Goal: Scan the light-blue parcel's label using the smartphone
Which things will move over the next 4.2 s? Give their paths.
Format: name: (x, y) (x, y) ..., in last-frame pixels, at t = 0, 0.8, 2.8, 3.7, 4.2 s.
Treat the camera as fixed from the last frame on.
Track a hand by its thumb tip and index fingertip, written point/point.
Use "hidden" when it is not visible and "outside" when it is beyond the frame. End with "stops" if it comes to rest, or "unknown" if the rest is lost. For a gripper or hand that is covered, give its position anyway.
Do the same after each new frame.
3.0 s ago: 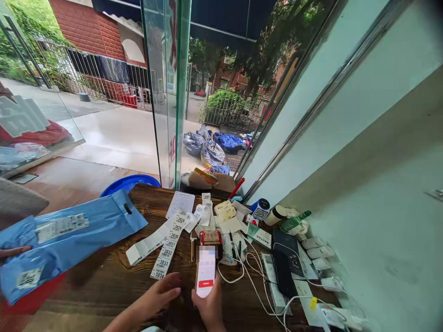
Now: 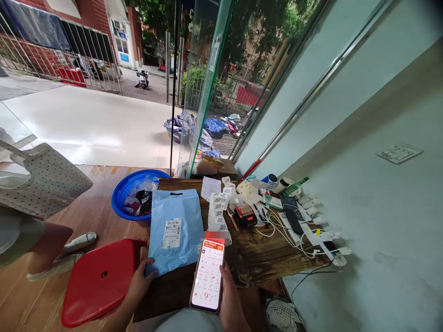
smartphone: (208, 273) (200, 280) (185, 272) (171, 255) (171, 254)
left hand: (156, 268)/(153, 262) (157, 281)/(147, 282) (152, 259)/(140, 254) (150, 258)/(140, 252) (150, 252)/(143, 246)
right hand: (221, 263)/(210, 255) (207, 267)/(205, 260) (191, 261)/(186, 260) (182, 237)/(173, 242) (180, 238)/(174, 240)

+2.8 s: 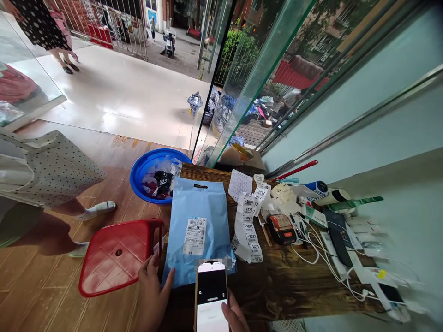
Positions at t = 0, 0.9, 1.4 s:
smartphone: (212, 302) (197, 280) (197, 279)
right hand: (223, 296)/(211, 279) (214, 261)/(197, 254) (213, 262)/(199, 254)

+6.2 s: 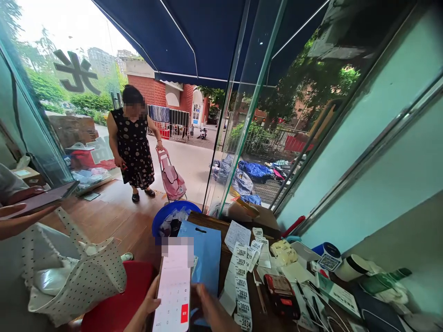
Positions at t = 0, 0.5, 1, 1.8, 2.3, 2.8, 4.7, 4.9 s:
smartphone: (174, 290) (142, 295) (142, 292) (143, 290) (164, 281) (172, 283) (173, 295) (173, 296)
light-blue plastic parcel: (203, 256) (194, 270) (193, 270) (192, 267) (193, 261) stops
left hand: (154, 293)/(160, 274) (127, 293)/(130, 275) (131, 293)/(133, 272) (132, 297)/(132, 267) (149, 284)/(154, 261) (155, 293)/(167, 260) (152, 307)/(166, 274) (153, 311)/(169, 271)
right hand: (201, 284)/(183, 289) outside/(188, 322) (190, 318)/(195, 317) (188, 315)/(190, 322) (185, 268)/(172, 263) (183, 279)/(174, 264) (179, 308)/(175, 273) (171, 317)/(175, 276)

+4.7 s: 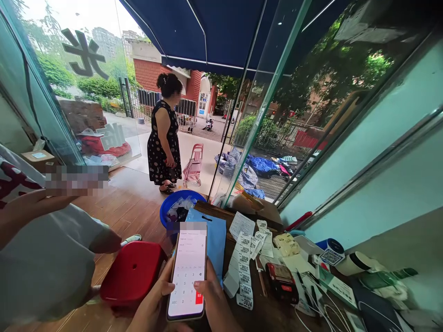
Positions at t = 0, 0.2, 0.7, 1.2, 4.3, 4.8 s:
left hand: (170, 280)/(181, 254) (171, 283)/(183, 251) (174, 284)/(183, 249) (172, 290)/(185, 252) unknown
right hand: (195, 283)/(189, 253) (188, 290)/(189, 256) (189, 286)/(189, 252) (187, 289)/(192, 252) (188, 296)/(189, 251) (202, 253)/(192, 250)

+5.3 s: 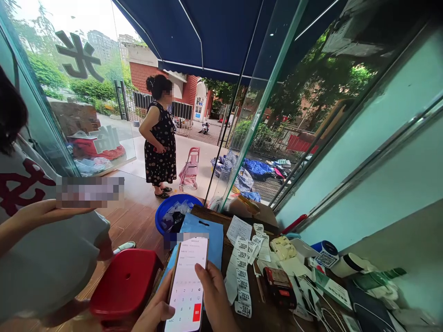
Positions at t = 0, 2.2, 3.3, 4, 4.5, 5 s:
smartphone: (188, 282) (163, 276) (187, 276) (187, 275) (187, 277) (185, 281)
left hand: (165, 312)/(179, 265) (156, 295)/(148, 251) (176, 295)/(177, 254) (182, 274)/(175, 254) (173, 289)/(179, 259) (172, 287)/(180, 257)

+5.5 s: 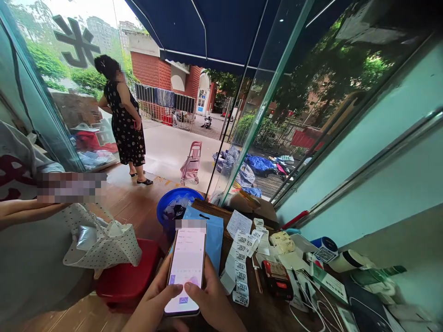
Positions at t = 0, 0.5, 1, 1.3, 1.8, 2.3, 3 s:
right hand: (186, 284)/(186, 249) (193, 283)/(187, 249) (193, 283)/(188, 248) (195, 277)/(188, 250) (201, 270)/(187, 247) (199, 269)/(187, 248) (184, 298)/(188, 247)

